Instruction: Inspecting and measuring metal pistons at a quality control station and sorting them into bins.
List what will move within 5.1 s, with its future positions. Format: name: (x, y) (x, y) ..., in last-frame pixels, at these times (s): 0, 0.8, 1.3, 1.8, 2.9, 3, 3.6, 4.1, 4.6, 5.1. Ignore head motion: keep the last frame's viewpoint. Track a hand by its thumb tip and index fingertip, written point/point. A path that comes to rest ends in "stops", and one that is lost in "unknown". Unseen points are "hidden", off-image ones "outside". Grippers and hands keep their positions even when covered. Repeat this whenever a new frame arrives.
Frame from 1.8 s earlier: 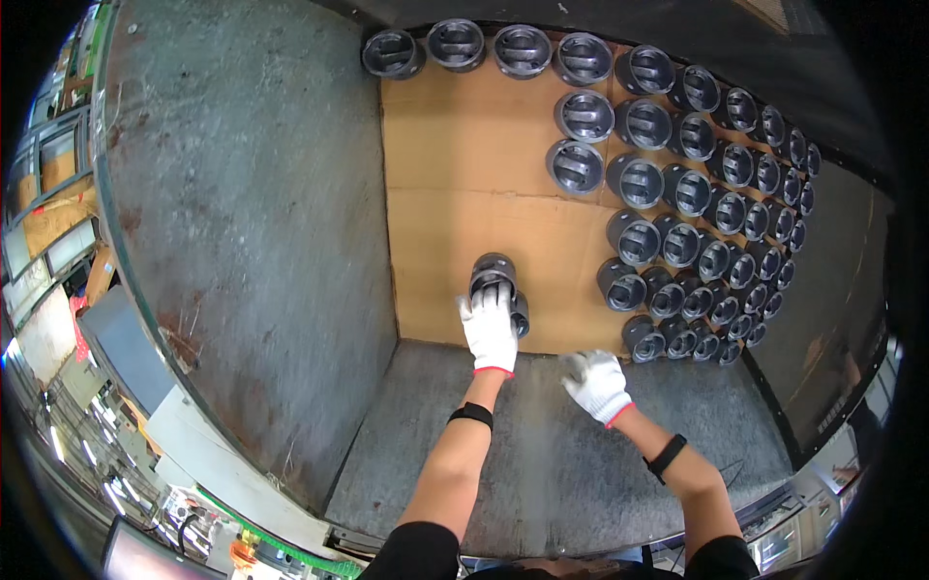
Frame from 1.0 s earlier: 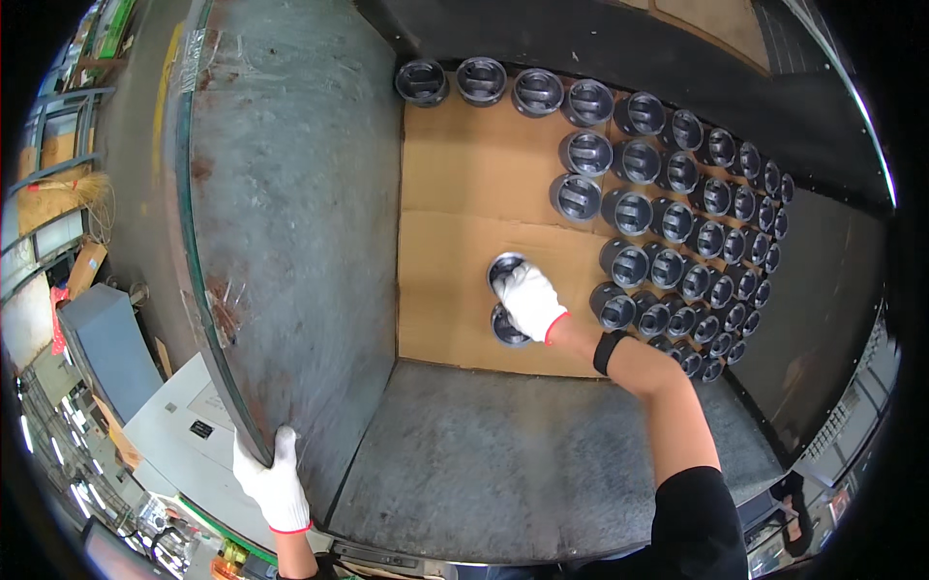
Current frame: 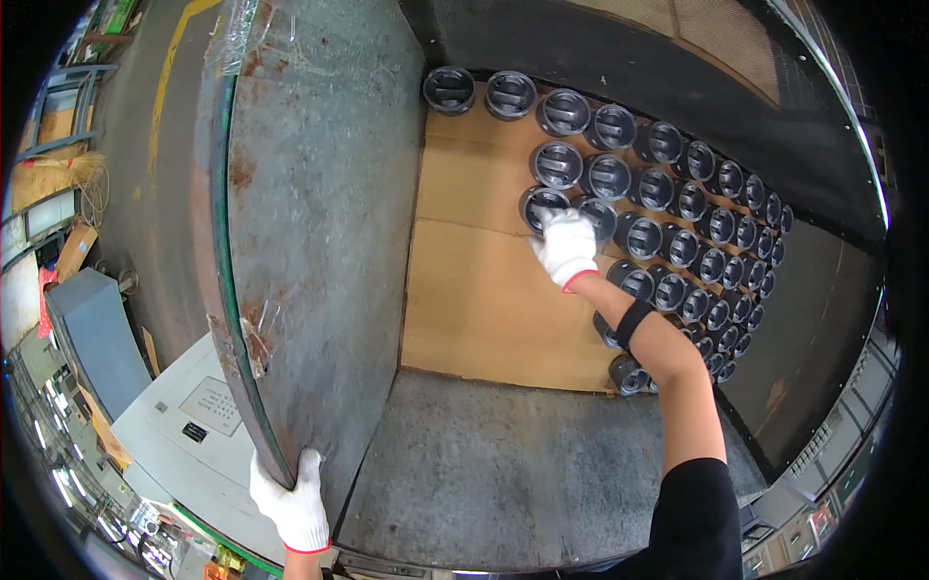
left hand: (300, 456)/(266, 439) (305, 447)/(270, 429) (314, 436)/(275, 427) (519, 543)/(469, 533) outside/(664, 565) outside/(668, 561) outside/(656, 566) outside outside outside
right hand: (537, 240)/(543, 214) (585, 242)/(580, 218) (578, 283)/(585, 247) (632, 467)/(633, 451) (574, 532)/(558, 523) (566, 546)/(551, 539) outside outside outside outside

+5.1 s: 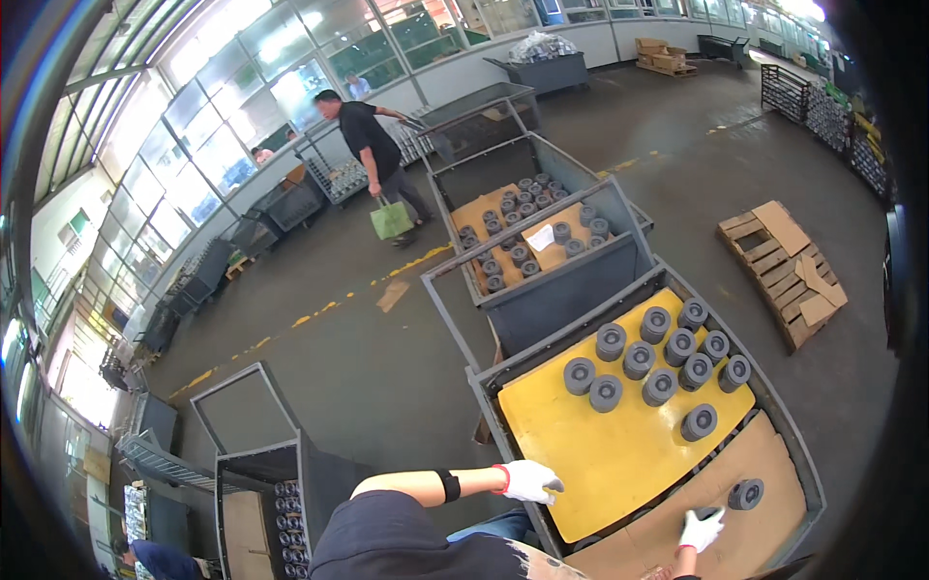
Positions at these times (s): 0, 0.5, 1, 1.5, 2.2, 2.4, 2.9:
gray metal piston: (704, 518) (579, 498) (591, 498) (592, 505) stops
gray metal piston: (746, 494) (746, 494) (746, 494) (747, 494) (644, 546) hidden hidden
left hand: (553, 504)/(558, 489) (569, 503)/(584, 478) (569, 519)/(604, 490) (588, 508)/(606, 499) (598, 521)/(622, 501) (564, 515)/(591, 492) (531, 520)/(557, 501)
right hand: (691, 518)/(725, 506) (578, 504)/(588, 490) (689, 528)/(722, 512) (738, 493)/(766, 483) (632, 548)/(668, 547) (644, 541)/(677, 549) (660, 558)/(684, 570)

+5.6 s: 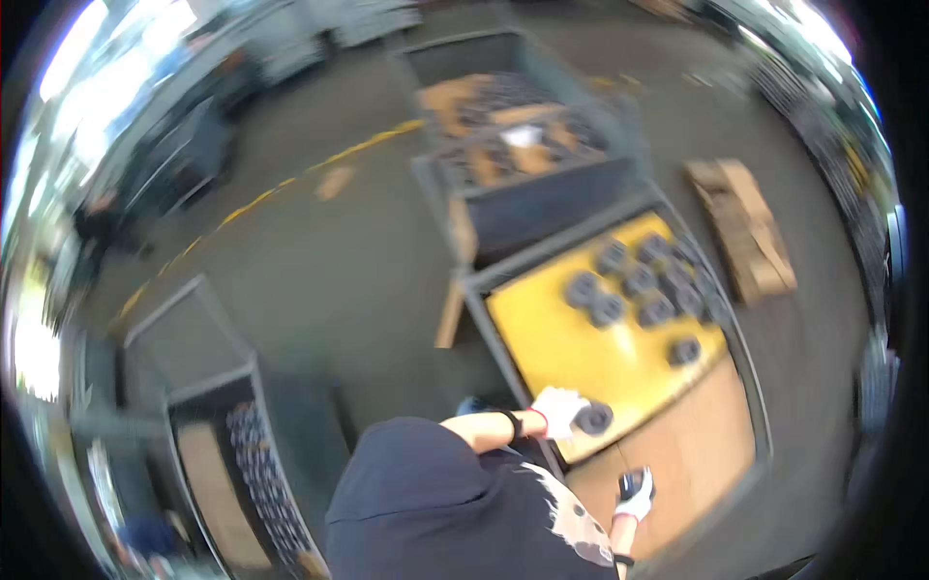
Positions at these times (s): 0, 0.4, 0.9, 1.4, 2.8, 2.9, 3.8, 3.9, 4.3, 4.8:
gray metal piston: (592, 419) (579, 428) (595, 404) (608, 537) outside outside outside outside outside outside
gray metal piston: (634, 486) (569, 552) (538, 573) outside outside stops
gray metal piston: hidden outside outside outside outside outside outside outside outside (595, 568)
left hand: (571, 435)/(583, 409) (566, 435)/(600, 428) (591, 417)/(617, 398) (602, 548)/(634, 535) outside outside outside outside outside/(594, 578) (590, 552)/(602, 535)
right hand: (649, 473)/(644, 475) (582, 562)/(583, 550) (536, 572)/(536, 571) outside outside outside outside outside outside outside

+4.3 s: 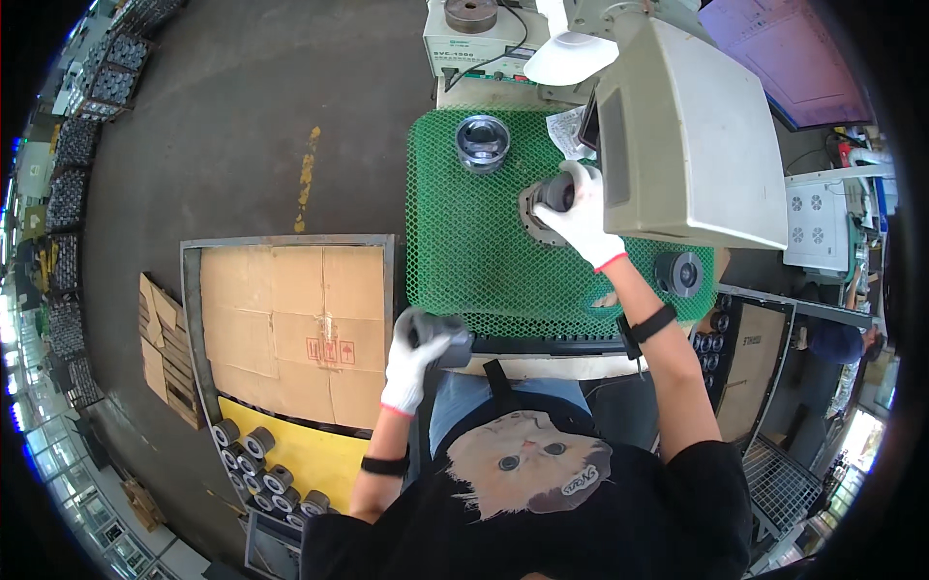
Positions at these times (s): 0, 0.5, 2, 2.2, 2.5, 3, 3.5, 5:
gray metal piston: (440, 341) (403, 399) (445, 380) (457, 396) (480, 432) (447, 432) (457, 415) (466, 203)
left hand: (444, 338)/(421, 311) (405, 393)/(388, 369) (437, 361)/(433, 323) (468, 404)/(448, 344) (496, 442)/(495, 385) (404, 374)/(447, 364) (428, 369)/(446, 357) (480, 334)/(487, 325)
right hand: (538, 210)/(560, 171) (531, 204)/(555, 162) (529, 363)/(528, 347) (507, 364)/(487, 365) (511, 358)/(478, 358) (462, 365)/(433, 380) (469, 364)/(458, 368) (645, 279)/(677, 254)

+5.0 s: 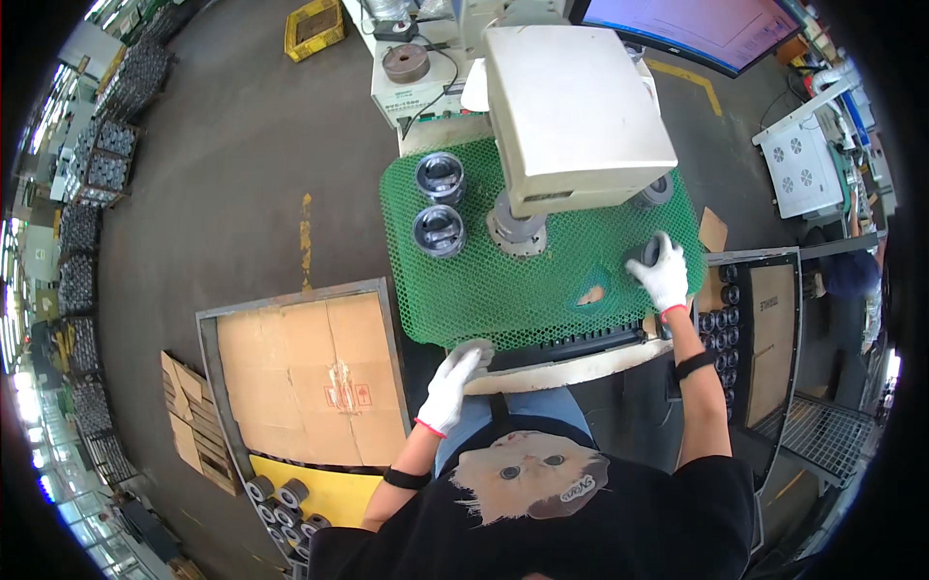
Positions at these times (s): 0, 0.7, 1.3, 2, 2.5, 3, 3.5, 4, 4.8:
gray metal piston: (517, 217) (517, 217) (473, 320) (425, 425) (416, 436) (397, 422) (426, 422) (468, 351) (436, 287)
gray metal piston: (649, 255) (449, 383) (614, 332) (509, 210) stops
left hand: (474, 351)/(482, 343) (473, 416)/(456, 395) (525, 224)/(507, 195) (442, 420)/(414, 403) (436, 413)/(411, 396) (420, 396)/(402, 375) (432, 397)/(443, 381) (435, 374)/(451, 362) (444, 364)/(458, 357)
right hand: (628, 267)/(656, 235) (491, 330)/(459, 333) (628, 301)/(614, 301) (496, 213)/(507, 170) (500, 208)/(499, 171) unknown

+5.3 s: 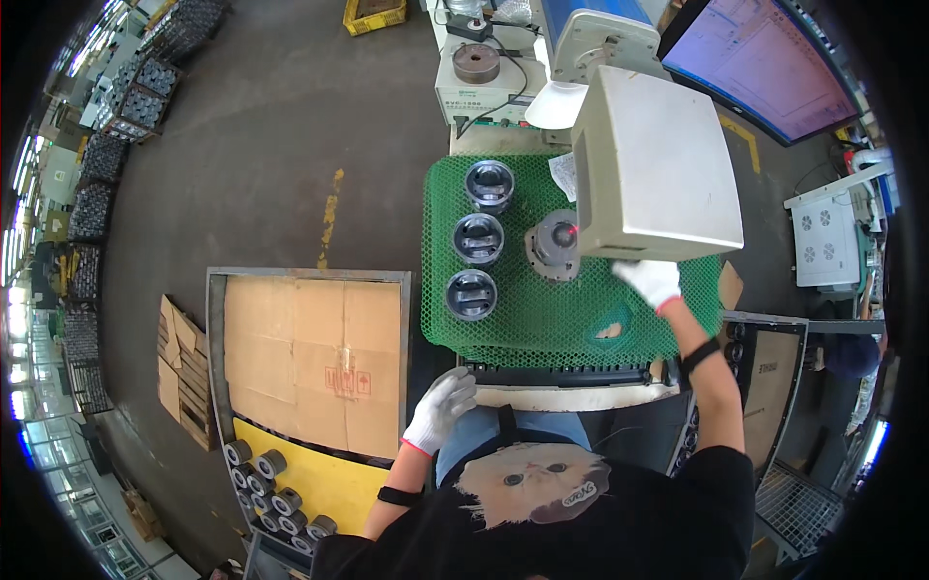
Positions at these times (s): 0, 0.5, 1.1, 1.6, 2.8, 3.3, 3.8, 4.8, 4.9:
gray metal piston: (557, 238) (557, 238) (557, 238) (547, 283) (433, 397) (464, 409) (537, 332) (528, 306) (528, 306)
gray metal piston: hidden (482, 384) (611, 371) hidden (566, 239) stops
gray metal piston: (695, 240) (695, 240) (695, 240) (695, 240) (695, 240) (695, 240) (695, 240) (664, 303) (657, 321)
left hand: (457, 375)/(469, 367) (502, 416)/(485, 374) (569, 289)/(557, 237) (565, 302)/(531, 242) (451, 413)/(410, 368) (452, 402)/(466, 372) (480, 377)/(491, 367) (468, 382)/(477, 374) (464, 386)/(474, 378)
right hand: (628, 275)/(642, 243) (500, 401)/(491, 321) (640, 344)/(610, 347) (625, 272)/(624, 260) (561, 260)/(579, 226) (521, 407)/(523, 378) (551, 331)/(555, 323) (660, 298)/(681, 277) (649, 316)/(670, 294)

